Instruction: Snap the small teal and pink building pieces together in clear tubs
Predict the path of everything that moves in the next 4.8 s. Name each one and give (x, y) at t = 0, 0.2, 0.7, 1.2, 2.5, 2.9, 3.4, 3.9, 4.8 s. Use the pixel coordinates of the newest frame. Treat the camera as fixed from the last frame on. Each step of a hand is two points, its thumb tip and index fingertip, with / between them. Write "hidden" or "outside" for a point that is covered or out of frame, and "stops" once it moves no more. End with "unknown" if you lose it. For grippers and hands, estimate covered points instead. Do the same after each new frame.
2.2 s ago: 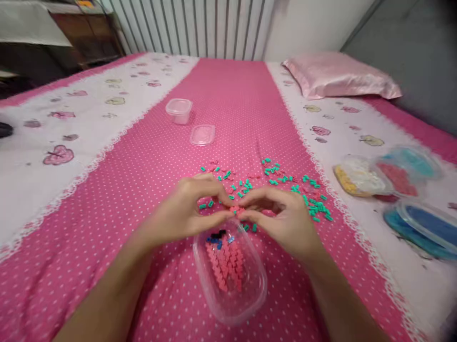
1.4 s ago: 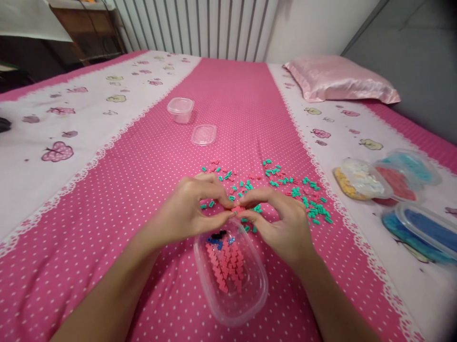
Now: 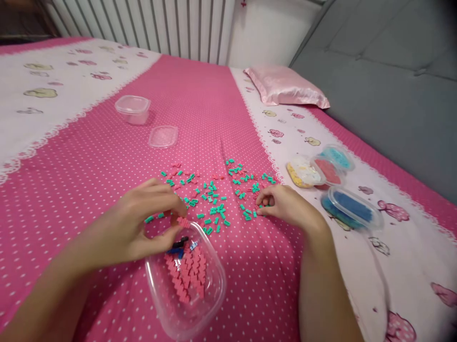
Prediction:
strip of pink building pieces: (182, 222) (184, 220) (191, 217) (192, 220) (189, 221) (189, 223) (188, 221) (184, 215) (183, 212)
left hand: (180, 223)/(183, 225) (185, 222)/(182, 222) (188, 218)/(182, 222) (189, 223)/(185, 225) (194, 229)/(196, 221) (189, 227)/(196, 225) (189, 226)/(195, 219) (184, 219)/(192, 215) (187, 212)/(185, 213)
right hand: (259, 211)/(260, 209) (255, 206)/(255, 206) (194, 223)/(196, 217) (191, 224)/(192, 222) (193, 225)/(199, 228) (192, 225)/(204, 234) (189, 222)/(201, 229) (201, 215)/(206, 211) (253, 203)/(250, 205)

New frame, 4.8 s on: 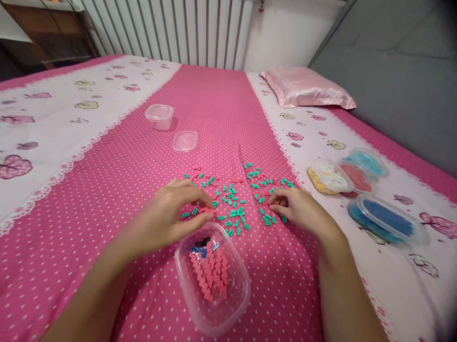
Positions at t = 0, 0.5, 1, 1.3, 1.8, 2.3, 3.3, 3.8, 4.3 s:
strip of pink building pieces: (208, 211) (211, 212) (217, 214) (219, 215) (216, 214) (216, 217) (214, 259) (210, 264) hidden
left hand: (212, 211)/(209, 212) (212, 214)/(217, 212) (219, 215)/(220, 214) (219, 217)/(221, 214) (220, 217)/(221, 215) (221, 220)/(220, 216) (216, 265)/(221, 263) (211, 242)/(216, 250) (196, 193)/(199, 195)
right hand: (271, 206)/(269, 208) (236, 224)/(227, 224) (225, 219)/(227, 220) (222, 222)/(222, 214) (222, 216)/(222, 217) (222, 217)/(224, 218) (237, 205)/(234, 200) (240, 200)/(234, 201) (272, 184)/(267, 180)

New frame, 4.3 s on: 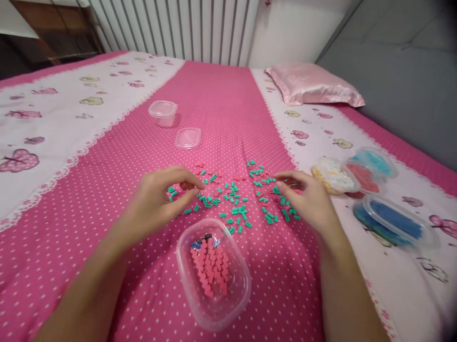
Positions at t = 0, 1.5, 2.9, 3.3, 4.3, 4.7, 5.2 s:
strip of pink building pieces: hidden (233, 202) (226, 207) (225, 206) (225, 208) (228, 206) (237, 193)
left hand: (198, 189)/(201, 191) (228, 211)/(223, 203) (226, 208)/(220, 209) (224, 209)/(221, 210) (228, 213)/(220, 213) (229, 219)/(222, 211) (204, 192)/(206, 197)
right hand: (276, 181)/(270, 178) (233, 197)/(227, 182) (228, 206)/(224, 212) (228, 206)/(221, 213) (227, 209)/(223, 212) (225, 209)/(224, 205) (237, 193)/(233, 192)

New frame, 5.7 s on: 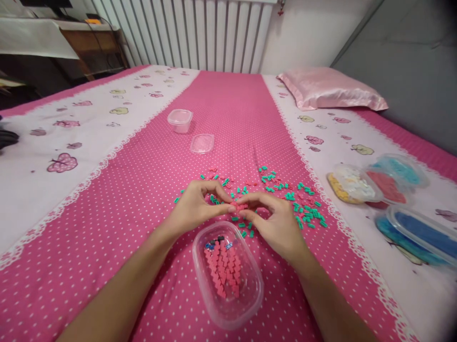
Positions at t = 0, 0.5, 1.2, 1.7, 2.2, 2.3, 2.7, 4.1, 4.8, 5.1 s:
strip of pink building pieces: (239, 206) (237, 208) (241, 207) (239, 212) (238, 214) (237, 212) (230, 230) stops
left hand: (238, 207)/(229, 206) (239, 213)/(229, 212) (236, 214)/(235, 208) (237, 214)/(236, 209) (237, 216)/(230, 217) (234, 216)/(227, 217) (225, 233)/(222, 233) (223, 234)/(224, 230) (229, 234)/(224, 231) (231, 244)/(226, 236)
right hand: (239, 210)/(236, 205) (237, 211)/(234, 208) (238, 209)/(238, 207) (235, 215)/(236, 212) (234, 216)/(233, 215) (234, 217)/(231, 214) (259, 192)/(251, 182) (231, 237)/(234, 225) (234, 231)/(236, 229) (231, 230)/(232, 226)

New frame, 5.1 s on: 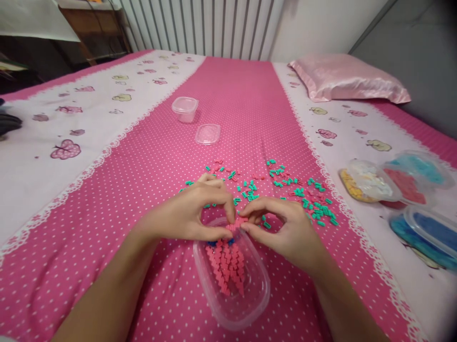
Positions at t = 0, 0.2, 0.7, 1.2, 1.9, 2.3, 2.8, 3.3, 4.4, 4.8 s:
clear plastic tub with pink pieces: (232, 274) (232, 274) (232, 274) (232, 274) (232, 274) (232, 274) (231, 270) (229, 268) (202, 266) (205, 265)
strip of pink building pieces: (237, 224) (240, 234) (244, 254) (244, 254) hidden hidden hidden hidden hidden hidden
left hand: (238, 238)/(233, 229) (233, 242)/(227, 221) (227, 192)/(222, 197) (226, 191)/(223, 197) (226, 191)/(222, 196) (239, 194)/(235, 199) (236, 186)/(233, 193) (237, 188)/(233, 194) (224, 177)/(222, 183) (222, 166)/(221, 170)
right hand: (238, 224)/(239, 220) (241, 226)/(239, 230) (241, 235)/(235, 245) (239, 237)/(235, 246) (250, 212)/(242, 215) (264, 200)/(262, 202) (243, 238)/(239, 240) (240, 251)/(237, 250) (230, 338)/(241, 247) (290, 140)/(284, 137)

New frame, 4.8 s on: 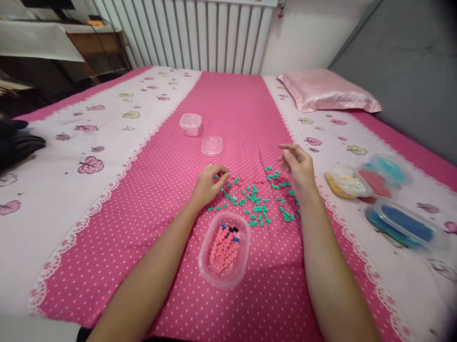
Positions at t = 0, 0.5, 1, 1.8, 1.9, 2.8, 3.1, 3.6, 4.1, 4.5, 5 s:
left hand: (229, 172)/(227, 176) (217, 189)/(223, 187) (226, 187)/(230, 187) (229, 190)/(233, 192) (223, 184)/(226, 186) (215, 178)/(218, 179) (217, 180)/(220, 182) (225, 180)/(224, 183) (213, 203)/(227, 205) (228, 209)/(226, 191) (231, 214)/(231, 193)
right hand: (281, 150)/(276, 147) (256, 185)/(254, 187) (259, 190)/(256, 182) (259, 202)/(259, 203) (264, 194)/(263, 196) (236, 185)/(234, 186) (235, 186)/(231, 184) (233, 207)/(231, 205) (232, 206)/(228, 199) (231, 208)/(228, 204) (234, 213)/(227, 203)

